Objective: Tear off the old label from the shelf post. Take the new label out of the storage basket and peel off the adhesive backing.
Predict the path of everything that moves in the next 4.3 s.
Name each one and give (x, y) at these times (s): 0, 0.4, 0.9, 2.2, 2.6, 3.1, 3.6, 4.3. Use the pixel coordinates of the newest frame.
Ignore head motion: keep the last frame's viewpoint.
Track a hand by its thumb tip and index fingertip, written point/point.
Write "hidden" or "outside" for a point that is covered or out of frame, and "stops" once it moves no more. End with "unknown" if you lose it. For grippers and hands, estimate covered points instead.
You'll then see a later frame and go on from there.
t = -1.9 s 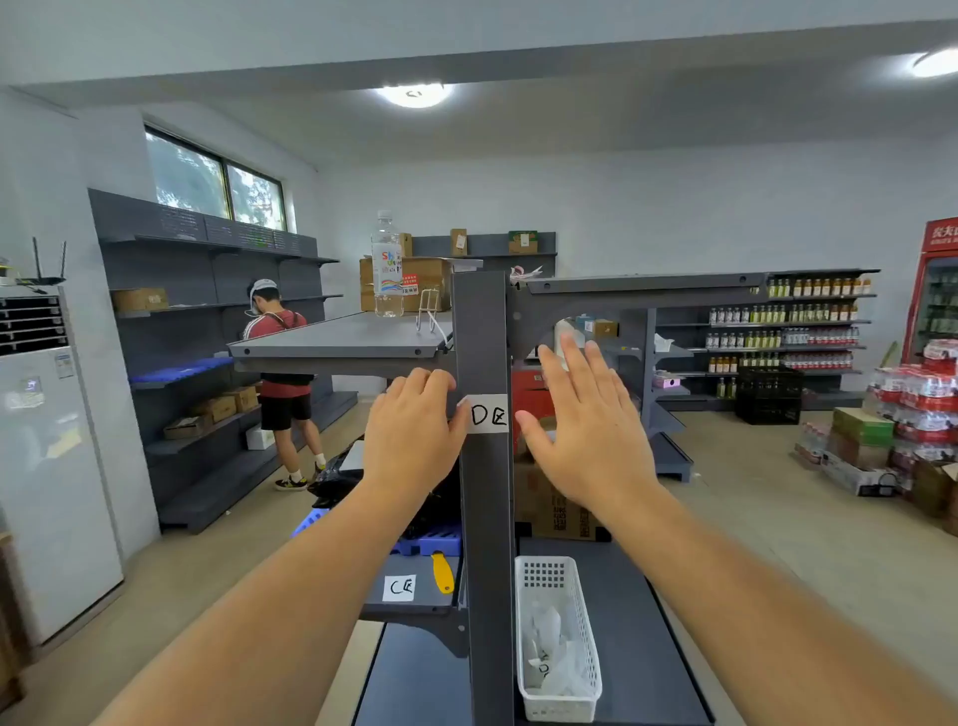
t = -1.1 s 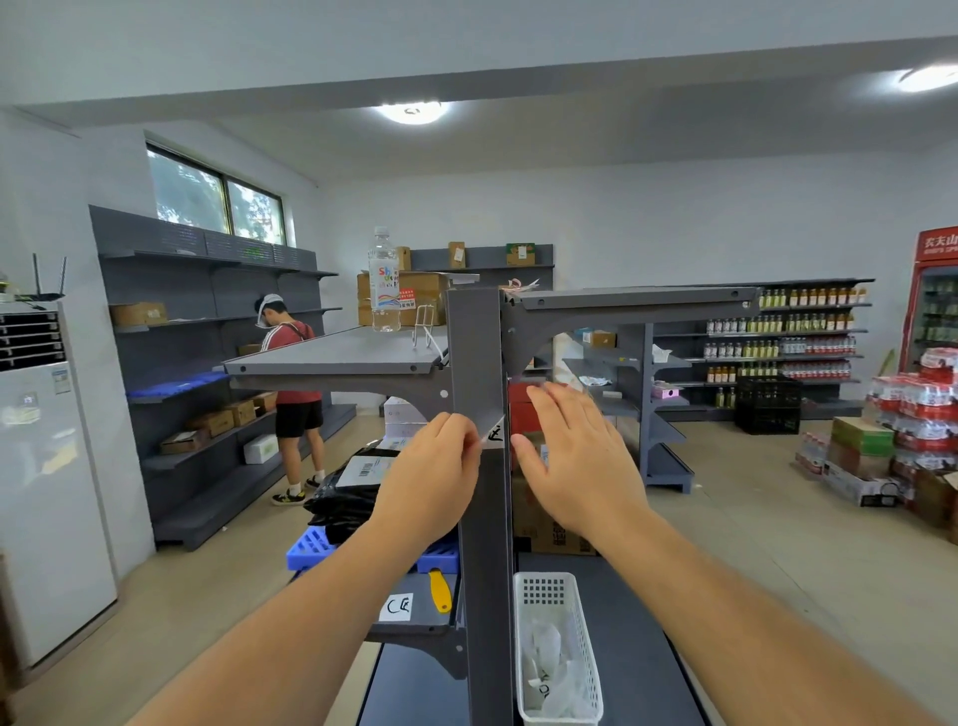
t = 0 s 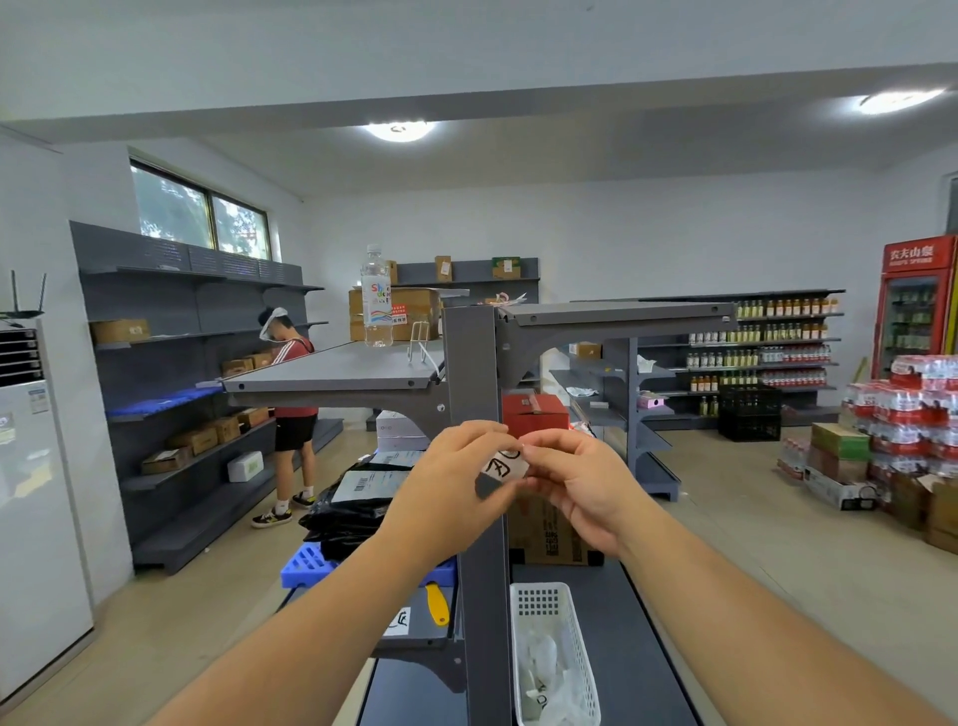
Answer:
white label marked D: (504, 466) (509, 449) (515, 450) (525, 479) (562, 555) (547, 610) hidden hidden
left hand: (520, 478)/(520, 446) (503, 448)/(497, 443) (503, 466)/(515, 435) (522, 481)/(532, 460) (450, 504)/(461, 494) (387, 546)/(397, 533) (392, 594)/(398, 580) (393, 628)/(403, 628)
right hand: (524, 453)/(514, 448) (522, 457)/(516, 451) (515, 449)/(507, 456) (527, 473)/(521, 489) (563, 554)/(562, 555) (554, 578)/(546, 583) (553, 579)/(546, 585) (542, 586)/(535, 596)

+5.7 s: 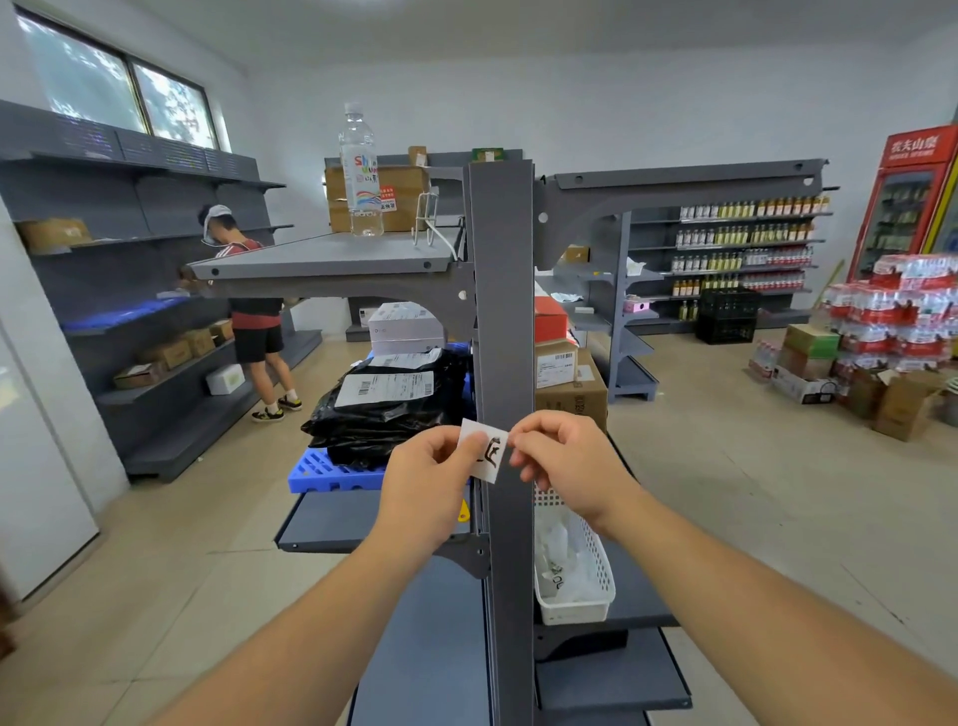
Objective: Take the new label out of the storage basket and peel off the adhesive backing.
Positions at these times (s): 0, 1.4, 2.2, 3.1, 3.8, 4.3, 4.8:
white label marked C: (482, 451) (479, 451) (482, 449) (500, 457) (496, 447) (489, 448) (468, 479)
translucent label backing sheet: hidden hidden hidden hidden hidden (571, 462) (559, 519)
left hand: (475, 430)/(490, 445) (476, 433)/(487, 447) (485, 435)/(483, 426) (499, 434)/(513, 433) (474, 436)/(492, 438) (457, 442)/(474, 449) (440, 470)/(453, 474)
right hand: (518, 437)/(505, 447) (510, 437)/(502, 449) (509, 439)/(497, 449) (507, 431)/(494, 442) (519, 440)/(510, 450) (597, 468)/(589, 482) (573, 502)/(582, 519)

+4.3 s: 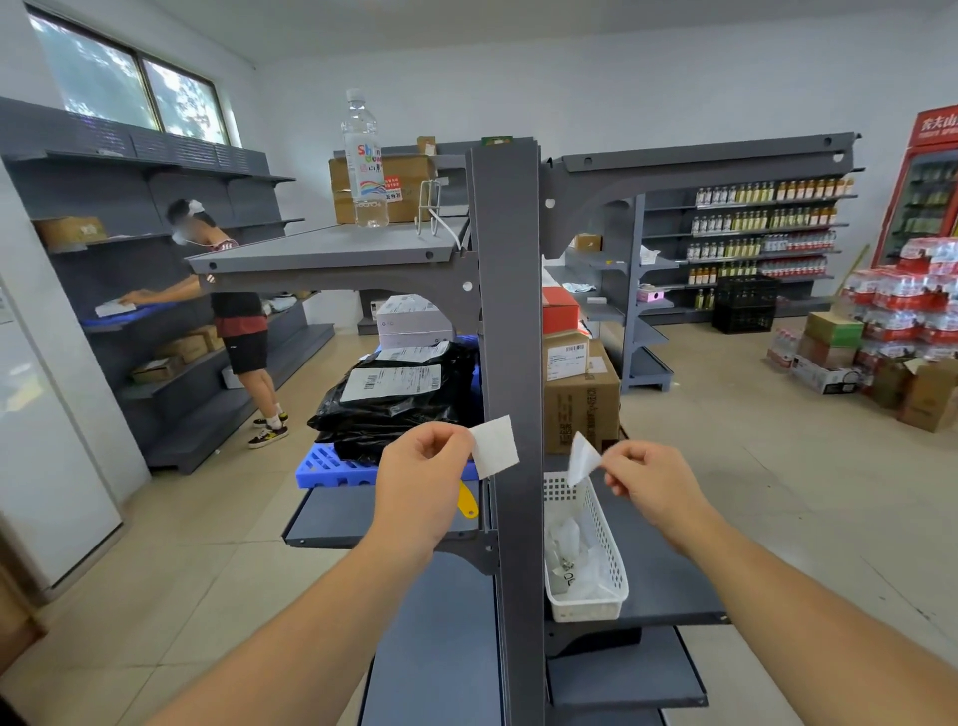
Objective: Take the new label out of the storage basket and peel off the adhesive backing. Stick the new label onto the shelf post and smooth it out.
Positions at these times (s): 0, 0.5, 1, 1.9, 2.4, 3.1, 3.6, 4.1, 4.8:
white label marked C: (494, 446) (474, 479) (455, 479) (492, 448) (515, 409) (512, 371) (510, 350) (511, 341) (510, 340)
translucent label backing sheet: (581, 458) (570, 516) (564, 512) hidden hidden hidden hidden hidden hidden
left hand: (462, 439)/(479, 446) (444, 467)/(458, 472) (425, 470)/(436, 477) (461, 445)/(478, 445) (500, 418)/(517, 415) (491, 367)/(500, 371) (491, 343)/(497, 350) (490, 338)/(495, 351) (493, 331)/(482, 335)
right hand: (609, 465)/(601, 479) (584, 498)/(594, 516) (574, 500)/(578, 507) (572, 420)/(569, 429) (508, 431)/(511, 424) (537, 364)/(530, 370) (535, 346)/(532, 359) (536, 337)/(536, 354) (528, 327)/(541, 329)

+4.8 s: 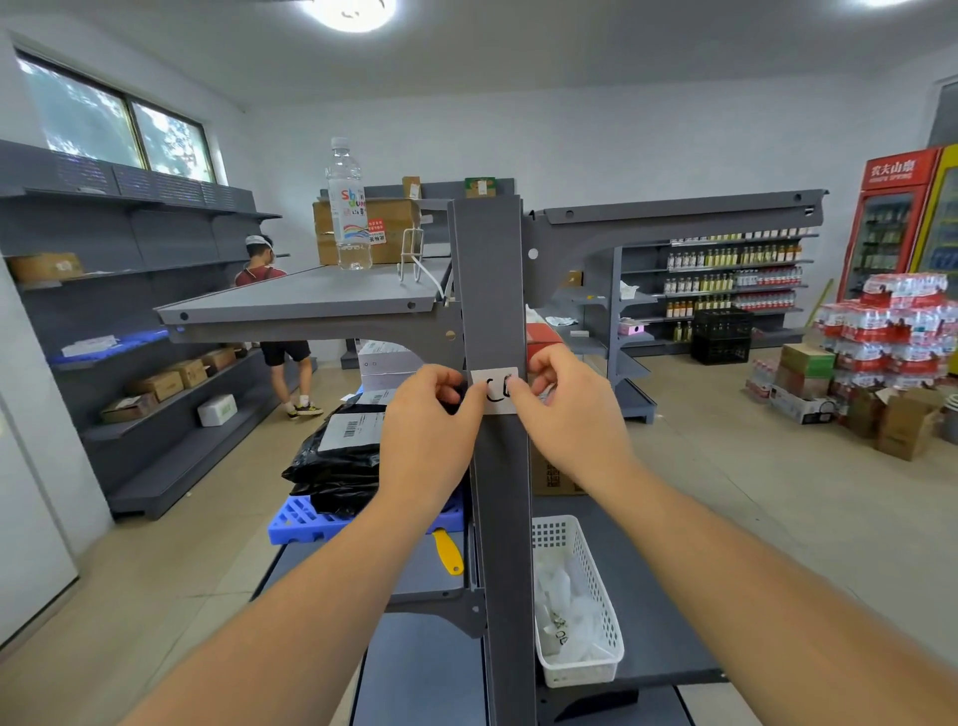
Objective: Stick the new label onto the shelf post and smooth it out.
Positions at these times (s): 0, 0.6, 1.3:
left hand: (478, 381)/(467, 386) (469, 362)/(470, 393) (474, 405)/(474, 396)
right hand: (514, 377)/(527, 379) (526, 365)/(525, 375) (520, 401)/(524, 378)

